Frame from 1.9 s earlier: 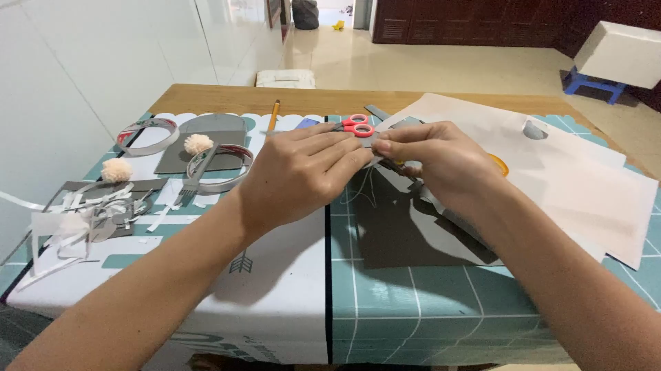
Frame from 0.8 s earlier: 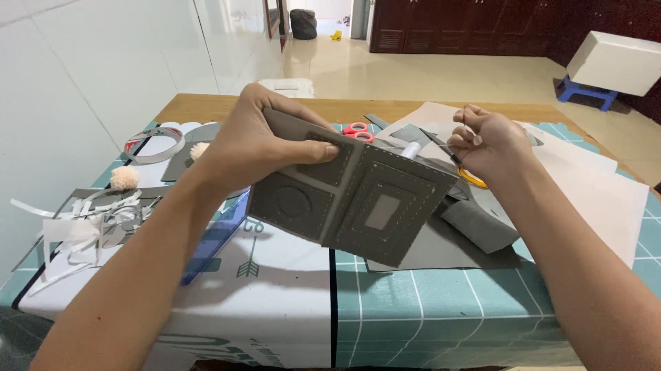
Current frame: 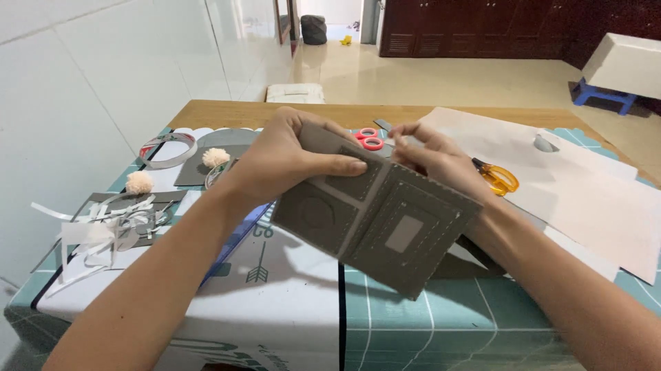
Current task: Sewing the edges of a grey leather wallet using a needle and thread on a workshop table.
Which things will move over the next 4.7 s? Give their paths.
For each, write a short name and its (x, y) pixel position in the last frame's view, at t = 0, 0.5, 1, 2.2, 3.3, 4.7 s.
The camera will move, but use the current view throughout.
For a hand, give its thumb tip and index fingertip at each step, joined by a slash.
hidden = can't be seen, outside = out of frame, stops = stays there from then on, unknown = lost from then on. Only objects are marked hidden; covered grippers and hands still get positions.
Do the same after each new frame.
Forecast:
grey leather wallet: (370, 209) (359, 208) (357, 211) (355, 223) (352, 206) (358, 205)
sewing needle with white thread: (393, 134) (384, 160) (379, 165) (372, 179) hidden (380, 153)
left hand: (367, 176)/(365, 150) (362, 177)/(355, 162) (363, 177)/(352, 165) (354, 175)/(358, 175) (355, 167)/(349, 156) (361, 165)/(382, 144)
right hand: (396, 140)/(388, 135) (391, 158)/(388, 156) (392, 173)/(388, 169) (390, 179)/(391, 193) (405, 161)/(399, 168) (389, 153)/(397, 167)

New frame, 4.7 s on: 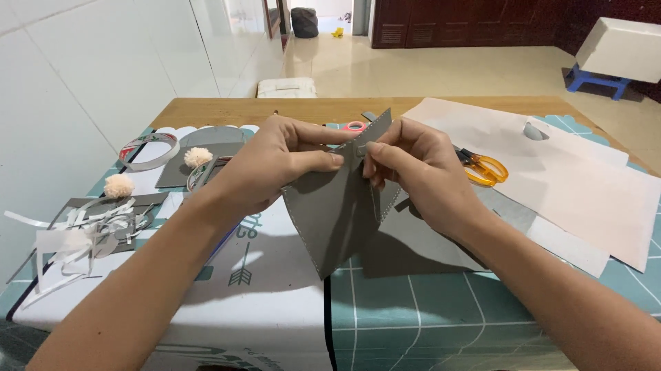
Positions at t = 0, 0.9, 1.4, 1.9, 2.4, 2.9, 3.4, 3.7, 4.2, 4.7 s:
grey leather wallet: (341, 201) (338, 205) (340, 206) (342, 196) (350, 190) (359, 199) (360, 205) (355, 208) (349, 213) (344, 218)
left hand: (342, 160)/(364, 138) (337, 164)/(360, 136) (332, 167)/(368, 145) (347, 139)/(366, 134) (351, 172)/(355, 111) (350, 170)/(342, 169) (343, 161)/(345, 159) (343, 160)/(339, 162) (338, 161)/(335, 157) (339, 168)/(329, 167)
right hand: (370, 147)/(379, 161) (366, 152)/(378, 170) (365, 156)/(380, 181) (362, 146)/(372, 163) (372, 152)/(368, 163) (372, 162)/(362, 161) (371, 153)/(362, 161) (373, 175)/(354, 162) (369, 177)/(346, 159) (370, 174)/(346, 162)

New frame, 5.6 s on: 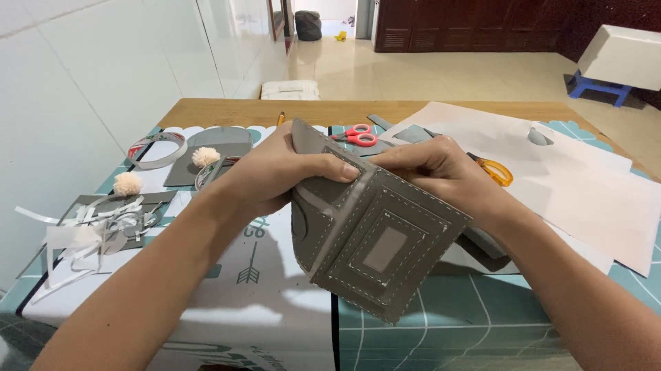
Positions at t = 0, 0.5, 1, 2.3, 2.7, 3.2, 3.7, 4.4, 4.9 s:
grey leather wallet: (356, 222) (349, 229) (345, 234) (353, 213) (357, 210) (355, 205) (356, 212) (352, 217) (352, 217)
sewing needle with white thread: hidden (369, 169) (365, 173) hidden hidden hidden (362, 160) (361, 159) (370, 138)
left hand: (363, 184)/(336, 181) (361, 186)/(333, 181) (358, 190)/(331, 181) (359, 174)/(324, 175) (366, 173)/(339, 174) (355, 162)/(327, 154) (385, 165)/(348, 151) (373, 170)/(346, 157) (360, 181)/(339, 174)
right hand: (384, 176)/(351, 165) (377, 181)/(346, 173) (378, 181)/(344, 181) (365, 174)/(357, 174) (373, 164)/(366, 169) (423, 107)/(372, 128) (368, 160)/(361, 155) (366, 162)/(358, 154) (396, 120)/(379, 139)

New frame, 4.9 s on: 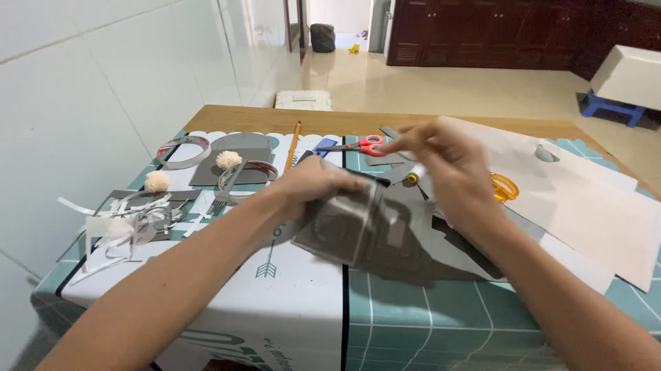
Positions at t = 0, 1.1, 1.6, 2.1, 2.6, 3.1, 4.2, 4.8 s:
grey leather wallet: (364, 222) (344, 165) (363, 212) (359, 216) stops
sewing needle with white thread: (384, 148) (380, 162) (403, 133) (375, 176) stops
left hand: (372, 188)/(352, 181) (344, 126)/(338, 125) (364, 172)/(358, 160) (363, 175)/(355, 168) stops
right hand: (409, 133)/(392, 150) (382, 166)/(373, 168) (410, 134)/(404, 132) (382, 180)/(376, 179) stops

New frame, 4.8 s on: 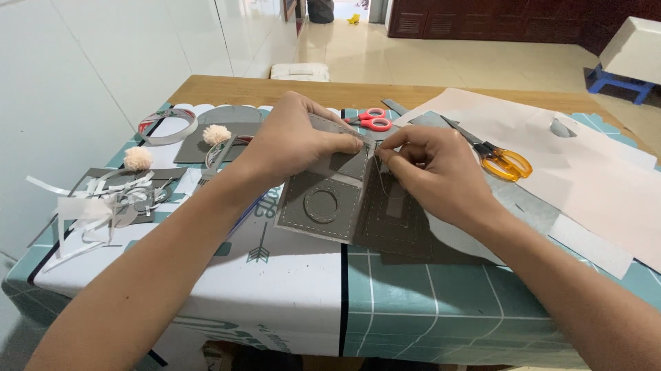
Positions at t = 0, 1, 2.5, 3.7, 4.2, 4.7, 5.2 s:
grey leather wallet: (357, 196) (362, 184) (372, 128) (397, 149) (367, 137) (377, 170) (383, 187)
sewing needle with white thread: (376, 150) (374, 139) hidden (415, 118) (514, 71) (492, 90) (486, 92)
left hand: (364, 153)/(354, 146) (368, 135)/(369, 131) (354, 106)/(359, 97) (367, 148)/(402, 142) (360, 118)/(357, 120) (364, 130)/(363, 125) (374, 144)/(378, 132)
right hand: (389, 155)/(377, 152) (383, 142)/(377, 146) (492, 64)/(469, 83) (424, 113)/(427, 122) (511, 71)/(507, 83) (494, 102)/(494, 96) (483, 97)/(490, 106)

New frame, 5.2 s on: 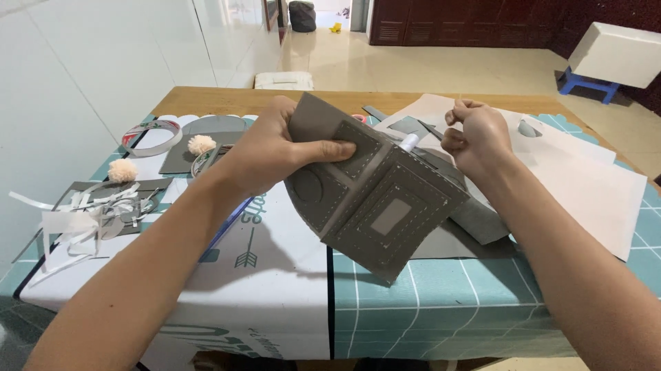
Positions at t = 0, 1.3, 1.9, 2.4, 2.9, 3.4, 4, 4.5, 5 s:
grey leather wallet: (364, 191) (363, 176) (511, 162) (514, 173) (511, 177) (378, 167) (371, 186) (357, 182) (353, 175)
sewing needle with white thread: (458, 99) (399, 109) (435, 79) (443, 71) (439, 72) (431, 81) (401, 96) (404, 88) (368, 138)
left hand: (353, 151)/(357, 140) (359, 165)/(339, 162) (412, 231)/(424, 210) (404, 229)/(425, 189) (401, 209)/(409, 159) (340, 128)/(354, 149) (368, 162)/(357, 155) (356, 153)/(336, 155) (351, 142)/(335, 150)
right hand: (456, 104)/(462, 111) (405, 114)/(399, 113) (433, 91)/(420, 96) (440, 84)/(430, 83) (436, 87)/(427, 87) (435, 92)/(423, 101) (408, 107)/(398, 112) (407, 101)/(395, 98) (376, 141)/(372, 140)

